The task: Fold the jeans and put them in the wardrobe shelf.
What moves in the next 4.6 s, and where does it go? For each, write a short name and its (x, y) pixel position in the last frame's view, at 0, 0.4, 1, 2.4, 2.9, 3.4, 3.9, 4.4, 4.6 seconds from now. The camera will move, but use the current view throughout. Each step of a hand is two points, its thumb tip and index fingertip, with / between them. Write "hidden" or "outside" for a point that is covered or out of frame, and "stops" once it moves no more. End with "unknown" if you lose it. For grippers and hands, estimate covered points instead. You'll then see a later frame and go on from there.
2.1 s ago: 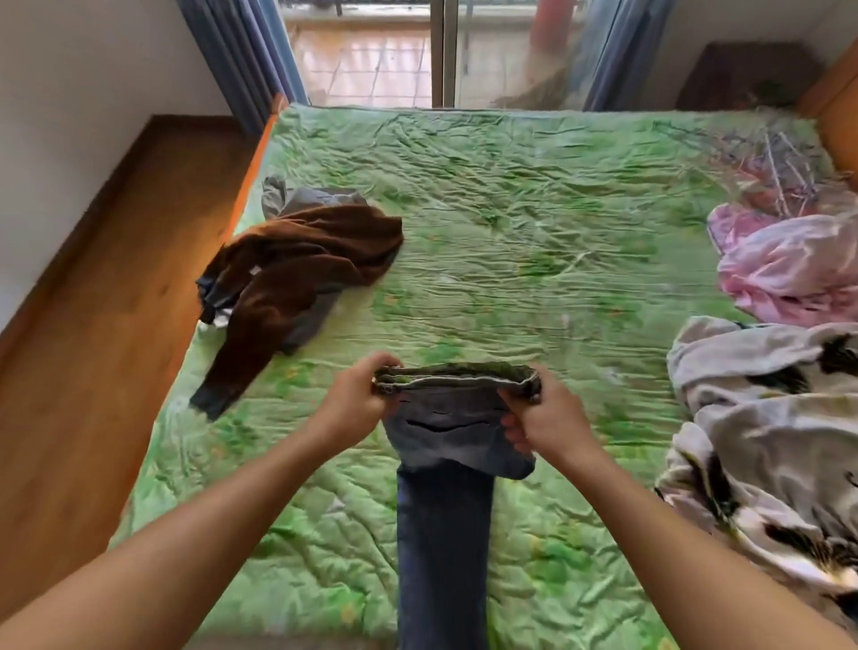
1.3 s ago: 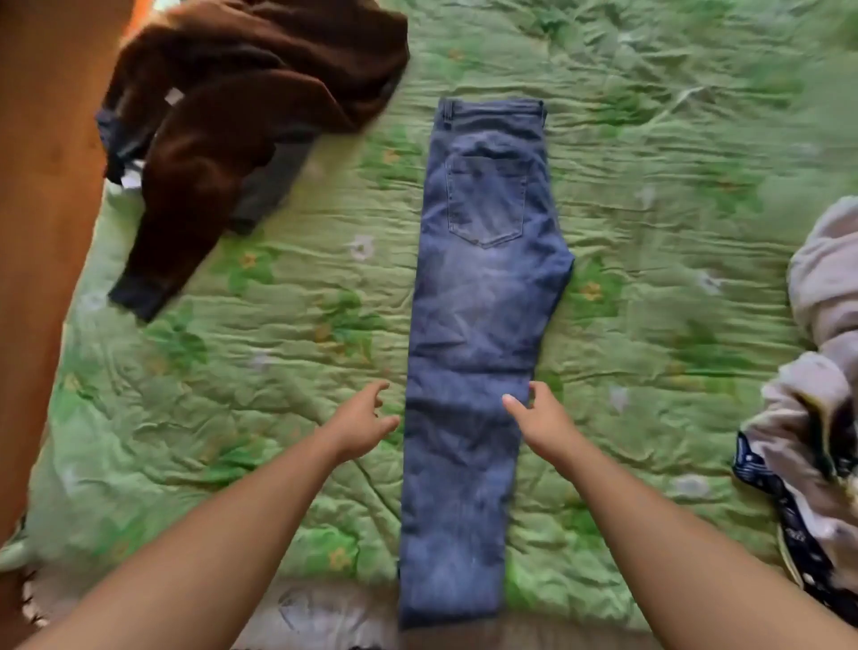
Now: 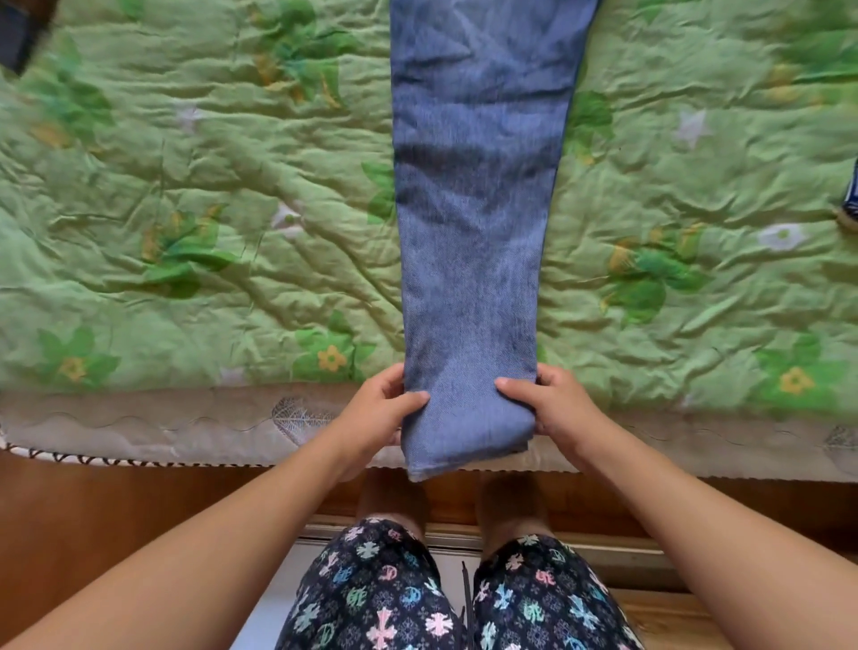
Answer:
blue jeans: (480, 121) (480, 117) (480, 92) (492, 115) (491, 122) (489, 61) (491, 61) (492, 130) (493, 165)
left hand: (427, 397)/(437, 374) (415, 397)/(420, 353) (431, 366)/(438, 348) (428, 297)/(440, 287) (434, 210)/(437, 204) (427, 49)/(421, 41) (422, 215)/(427, 207) (422, 321)/(431, 319) (426, 352)/(436, 346)
right hand: (496, 385)/(492, 378) (534, 409)/(513, 370) (509, 370)/(507, 359) (510, 277)/(498, 276) (511, 209)/(508, 206) (493, 36)/(505, 37) (510, 209)/(500, 213) (520, 307)/(507, 307) (516, 340)/(507, 339)

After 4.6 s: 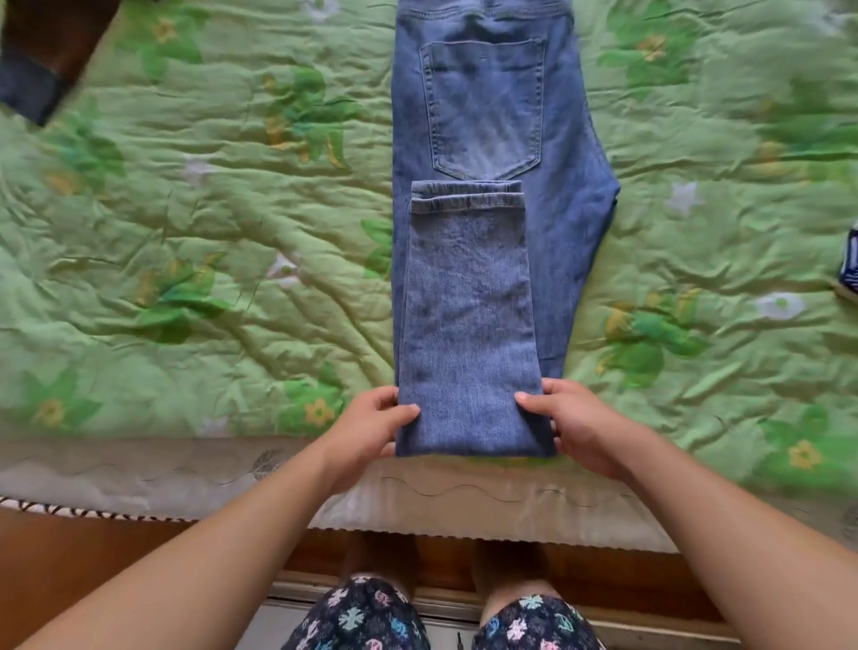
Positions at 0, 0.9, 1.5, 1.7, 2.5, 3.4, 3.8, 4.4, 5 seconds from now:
blue jeans: (489, 225) (488, 164) (491, 173) (490, 180) (487, 235) (485, 202) (485, 202) (489, 212) (493, 123)
left hand: (417, 409)/(427, 402) (417, 142)/(411, 141) (418, 336)/(428, 333) (417, 348)/(427, 345) (419, 170)/(410, 163) (448, 170)/(437, 102) (440, 331)/(427, 275) (379, 365)/(419, 335) (404, 187)/(404, 187)
right hand: (510, 400)/(501, 397) (497, 140)/(499, 147) (526, 328)/(514, 329) (527, 340)/(518, 347) (507, 182)/(507, 186) (474, 185)/(480, 130) (484, 336)/(491, 279) (563, 356)/(535, 334) (592, 203)/(578, 195)

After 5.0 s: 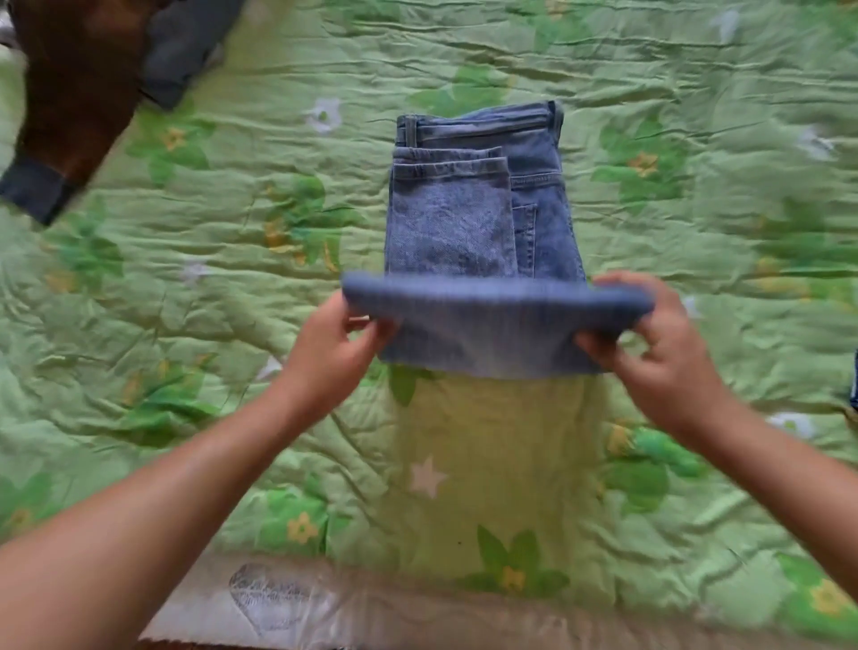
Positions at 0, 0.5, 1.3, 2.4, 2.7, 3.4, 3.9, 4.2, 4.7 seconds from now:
blue jeans: (485, 261) (485, 252) (488, 301) (477, 305) (477, 305) (510, 189) (495, 267) stops
left hand: (395, 316)/(396, 311) (402, 308)/(415, 295) (386, 291)/(402, 273) (432, 344)/(407, 288) (417, 241)/(369, 188) (377, 255)/(379, 172) (409, 333)/(409, 290) (467, 256)/(458, 192) (466, 248)/(455, 191)
right hand: (587, 340)/(573, 329) (546, 326)/(528, 325) (556, 301)/(535, 302) (498, 362)/(511, 305) (527, 247)/(569, 196) (623, 250)/(641, 179) (525, 341)/(542, 291) (498, 238)/(522, 182) (490, 233)/(515, 178)

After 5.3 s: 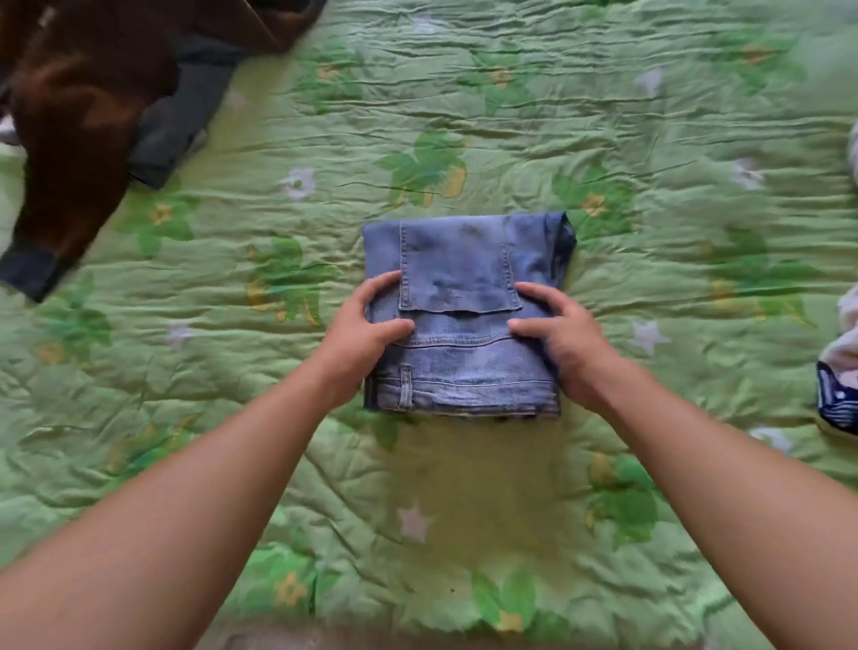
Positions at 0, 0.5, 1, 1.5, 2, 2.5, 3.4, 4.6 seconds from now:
blue jeans: (465, 315) (575, 503) hidden hidden hidden hidden hidden hidden
left hand: (412, 330)/(405, 279) (461, 506)/(462, 371) unknown
right hand: (505, 330)/(509, 289) (684, 549)/(671, 436) unknown

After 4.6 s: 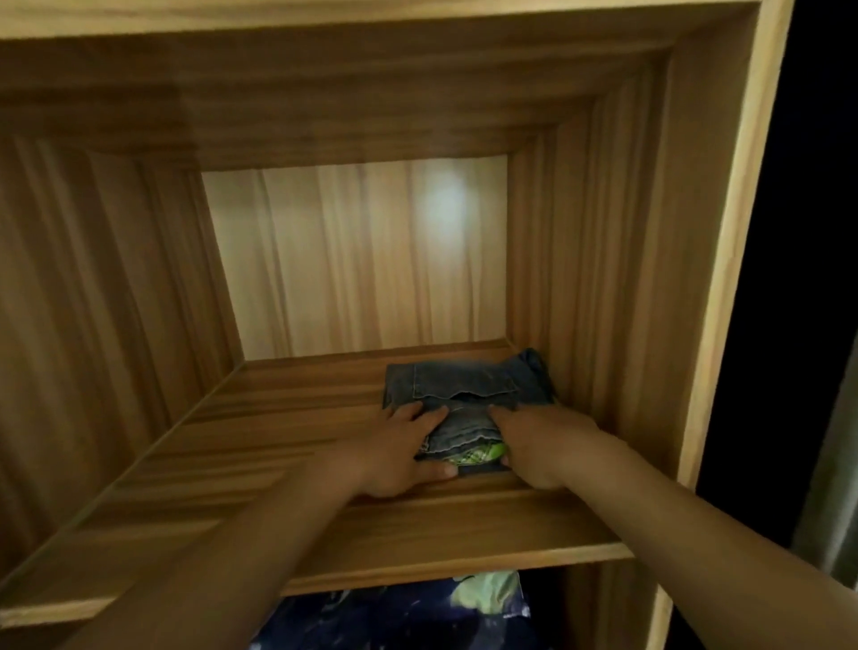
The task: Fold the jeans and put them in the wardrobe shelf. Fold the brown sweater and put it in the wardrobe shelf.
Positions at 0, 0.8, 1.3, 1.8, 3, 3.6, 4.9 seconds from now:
blue jeans: (465, 406) (448, 359) (449, 366) (449, 366) hidden hidden hidden
left hand: (456, 465)/(445, 400) (450, 397)/(435, 359) (427, 419)/(422, 369) outside/(497, 597) unknown
right hand: (501, 450)/(489, 416) (491, 394)/(482, 355) (494, 420)/(491, 381) outside/(595, 634) unknown

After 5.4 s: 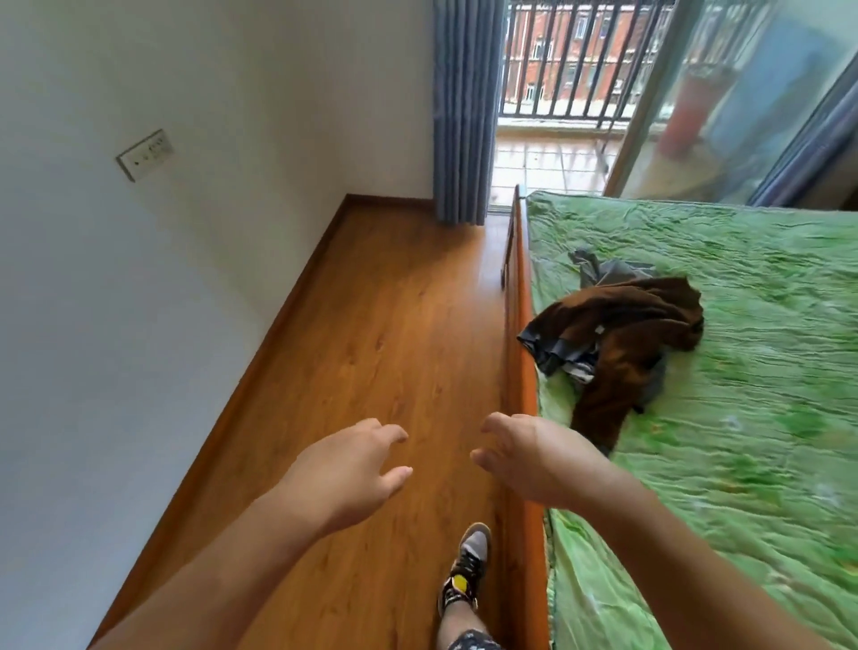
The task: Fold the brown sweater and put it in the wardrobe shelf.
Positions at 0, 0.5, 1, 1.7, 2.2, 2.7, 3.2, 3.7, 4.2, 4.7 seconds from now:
brown sweater: (619, 335) (619, 335) (619, 335) (613, 336) (606, 350) (630, 346) (676, 303) (718, 286) (713, 389) (760, 409)
left hand: (418, 462)/(419, 420) (561, 296)/(561, 281) (639, 257)/(646, 256) (654, 262)/(661, 269) (650, 292)/(656, 296) (649, 285)/(652, 292) (759, 218)/(763, 218) (786, 173)/(803, 178) (682, 280)/(711, 282) (823, 199)/(836, 201)
right hand: (469, 446)/(478, 425) (599, 296)/(606, 296) (675, 272)/(684, 280) (673, 285)/(676, 298) (695, 282)/(693, 310) (698, 285)/(701, 285) (753, 209)/(766, 216) outside/(857, 198) outside outside

